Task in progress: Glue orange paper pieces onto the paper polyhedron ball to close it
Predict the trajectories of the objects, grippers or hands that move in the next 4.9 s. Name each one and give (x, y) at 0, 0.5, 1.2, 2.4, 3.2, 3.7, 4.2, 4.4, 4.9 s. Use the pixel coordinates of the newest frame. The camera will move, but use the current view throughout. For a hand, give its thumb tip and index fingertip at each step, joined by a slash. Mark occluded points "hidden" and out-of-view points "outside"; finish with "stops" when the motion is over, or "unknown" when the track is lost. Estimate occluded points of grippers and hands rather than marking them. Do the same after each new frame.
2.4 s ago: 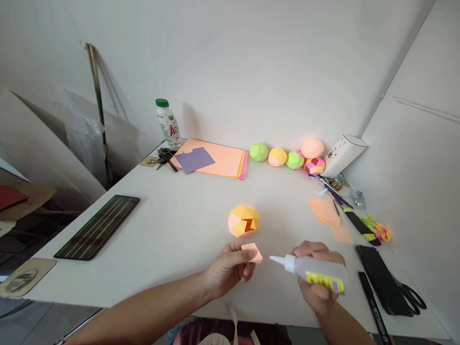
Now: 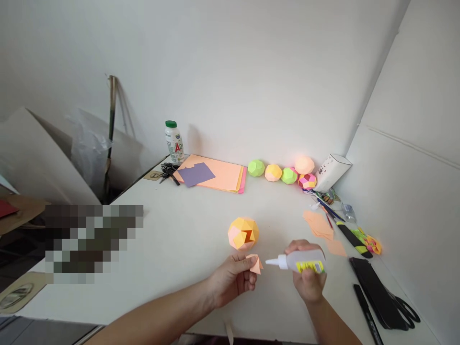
glue bottle with yellow label: (303, 261) (276, 304) (267, 301) (265, 299) (309, 228) (296, 225) (290, 225) (292, 225) (296, 225)
folded orange paper piece: (255, 264) (250, 257) (249, 259) (249, 258) (250, 271) (250, 278) (252, 270) (252, 267) (258, 254)
left hand: (260, 256)/(255, 271) (257, 256)/(249, 261) (256, 254)/(250, 262) (256, 255)/(250, 263) (251, 272)/(242, 276) (254, 277)/(251, 285) (255, 270)/(252, 274) (254, 267)/(255, 272) (249, 264)/(265, 248)
right hand: (306, 270)/(299, 252) (262, 320)/(271, 302) (254, 308)/(265, 306) (253, 312)/(261, 299) (311, 233)/(313, 226) (296, 225)/(297, 218) (287, 227)/(290, 219) (288, 227)/(292, 220) (288, 227)/(294, 218)

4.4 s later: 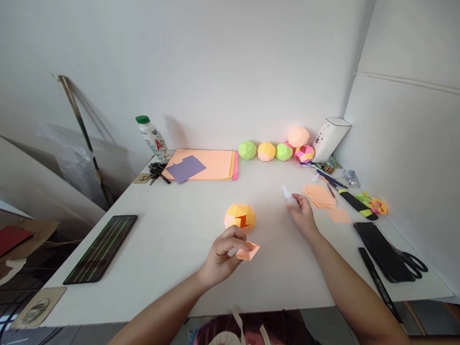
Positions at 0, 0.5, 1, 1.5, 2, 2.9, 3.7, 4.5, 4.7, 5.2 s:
folded orange paper piece: (249, 251) (254, 237) (255, 242) (256, 244) stops
left hand: (251, 250)/(252, 255) (247, 247)/(260, 230) (250, 244)/(260, 236) (252, 244)/(256, 245) (253, 245)/(255, 244) (259, 251)/(258, 246) (260, 252)/(257, 246) (256, 247)/(258, 245) (254, 246)/(259, 245) (257, 244)/(250, 253)
right hand: (288, 204)/(292, 196) (288, 204)/(294, 194) (301, 215)/(306, 206) (260, 238)/(263, 249) (260, 239)/(262, 250) (258, 248)/(262, 255) (259, 250)/(263, 257) (258, 245)/(265, 256) (258, 245)/(264, 257) (259, 241)/(262, 254)

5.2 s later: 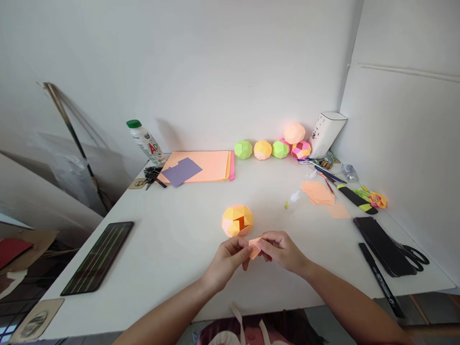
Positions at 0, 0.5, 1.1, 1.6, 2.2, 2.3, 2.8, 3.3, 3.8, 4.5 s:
folded orange paper piece: (255, 247) (253, 247) (263, 228) (254, 212) (259, 230) (259, 231) (262, 238) (261, 245) (258, 250) (258, 252)
yellow and peach paper polyhedron ball with a gap: (237, 221) (237, 221) (237, 221) (241, 222) (245, 236) (245, 237) (246, 240) (246, 244) (247, 249) (247, 249)
left hand: (255, 246)/(248, 255) (250, 245)/(240, 257) (235, 235)/(230, 238) (244, 234)/(235, 208) (242, 244)/(243, 214) (242, 243)/(244, 215) (241, 238)/(246, 220) (243, 242)/(248, 222) (243, 244)/(251, 226) (243, 244)/(251, 227)
right hand: (256, 242)/(260, 255) (262, 248)/(252, 252) (263, 230)/(265, 239) (254, 210)/(257, 216) (260, 228)/(267, 227) (260, 231)/(266, 227) (263, 241)/(264, 238) (262, 246)/(261, 245) (261, 251)/(264, 252) (263, 252)/(262, 258)

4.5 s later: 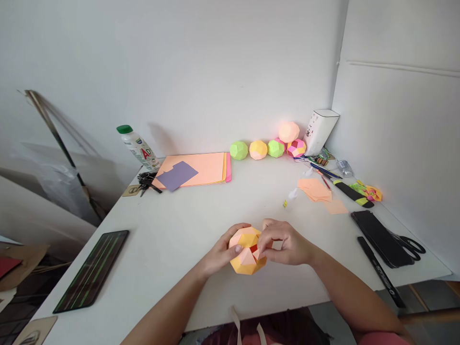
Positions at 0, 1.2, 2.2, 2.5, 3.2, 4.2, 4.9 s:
folded orange paper piece: (259, 252) (259, 246) (257, 231) (255, 235) stops
yellow and peach paper polyhedron ball with a gap: (247, 250) (245, 244) (242, 232) stops
left hand: (243, 245)/(250, 228) (244, 245)/(245, 222) (241, 242)/(232, 214) (241, 243)/(234, 213) (247, 254)/(239, 215) (246, 251)/(238, 217) (248, 255)/(233, 216)
right hand: (263, 252)/(263, 258) (257, 249)/(261, 247) (258, 229)/(260, 237) (256, 234)/(264, 240) (257, 239)/(270, 241) (256, 236)/(269, 243) (255, 232)/(258, 243)

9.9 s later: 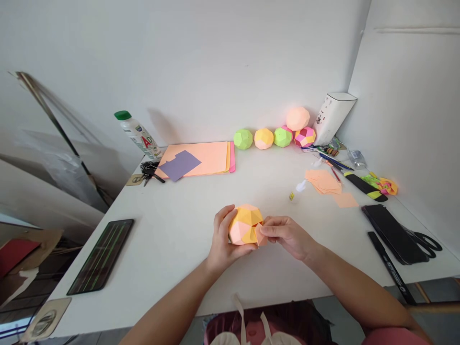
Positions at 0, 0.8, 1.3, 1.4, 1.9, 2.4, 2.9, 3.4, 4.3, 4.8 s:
folded orange paper piece: (261, 235) (261, 234) (261, 233) (261, 234) (261, 233) (263, 231) (260, 230) (259, 224) (258, 230) (258, 235)
yellow and peach paper polyhedron ball with a gap: (246, 226) (246, 226) (246, 226) (246, 226) (246, 226) (248, 228) (249, 229) (250, 234) (250, 236) (250, 239)
left hand: (255, 247)/(238, 211) (256, 247)/(238, 210) (257, 246)/(238, 211) (257, 246)/(238, 211) (256, 248)/(239, 210) (258, 249)/(244, 212) (258, 247)/(245, 212) (254, 242)/(248, 213) (251, 252)/(250, 214) (249, 258)/(251, 216)
right hand: (260, 229)/(265, 237) (260, 228)/(262, 237) (260, 227)/(262, 237) (260, 227)/(263, 238) (258, 226)/(263, 234) (261, 224)/(271, 228) (262, 225)/(265, 230) (265, 233)/(263, 230) (264, 243)/(264, 242) (262, 256)/(264, 250)

